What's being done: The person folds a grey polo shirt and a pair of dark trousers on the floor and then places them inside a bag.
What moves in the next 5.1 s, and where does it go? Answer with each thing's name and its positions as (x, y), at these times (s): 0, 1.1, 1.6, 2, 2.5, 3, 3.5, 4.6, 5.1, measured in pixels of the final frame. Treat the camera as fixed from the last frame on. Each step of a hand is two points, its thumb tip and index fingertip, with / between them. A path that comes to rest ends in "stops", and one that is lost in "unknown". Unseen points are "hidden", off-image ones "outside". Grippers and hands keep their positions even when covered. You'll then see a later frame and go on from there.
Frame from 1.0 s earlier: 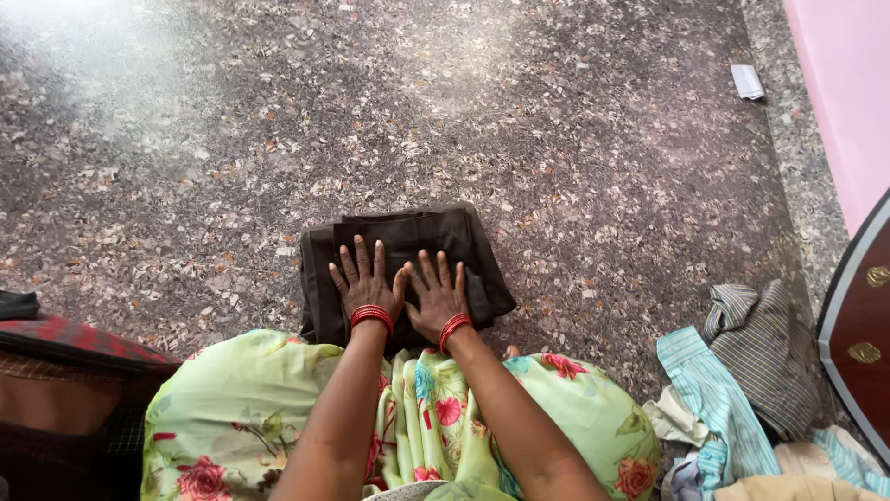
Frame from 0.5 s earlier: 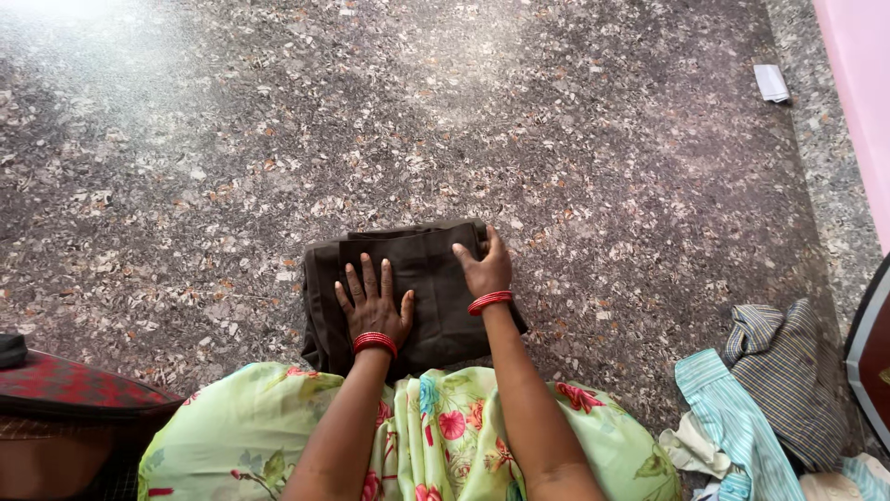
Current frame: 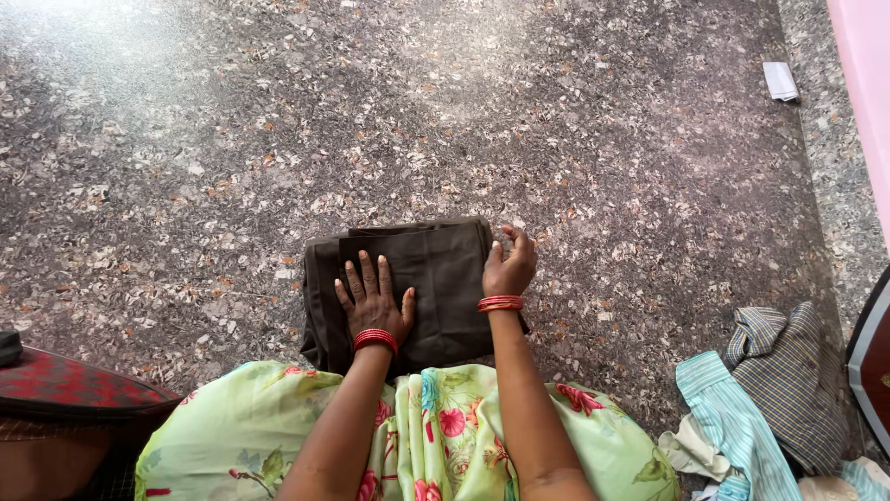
folded dark trousers: (412, 292) (412, 292) (412, 292) (412, 292) (414, 281) (425, 295) (451, 321) outside outside
left hand: (409, 289)/(378, 257) (408, 272)/(363, 235) (390, 281)/(364, 249) (372, 286)/(337, 262) (369, 280)/(335, 256) (385, 290)/(325, 290) (413, 297)/(404, 303) outside (7, 393)/outside
right hand: (485, 244)/(492, 234) (431, 261)/(453, 229) (414, 295)/(418, 267) (462, 288)/(487, 257) (468, 283)/(500, 255) (480, 292)/(518, 269) (504, 319)/(505, 317) outside outside

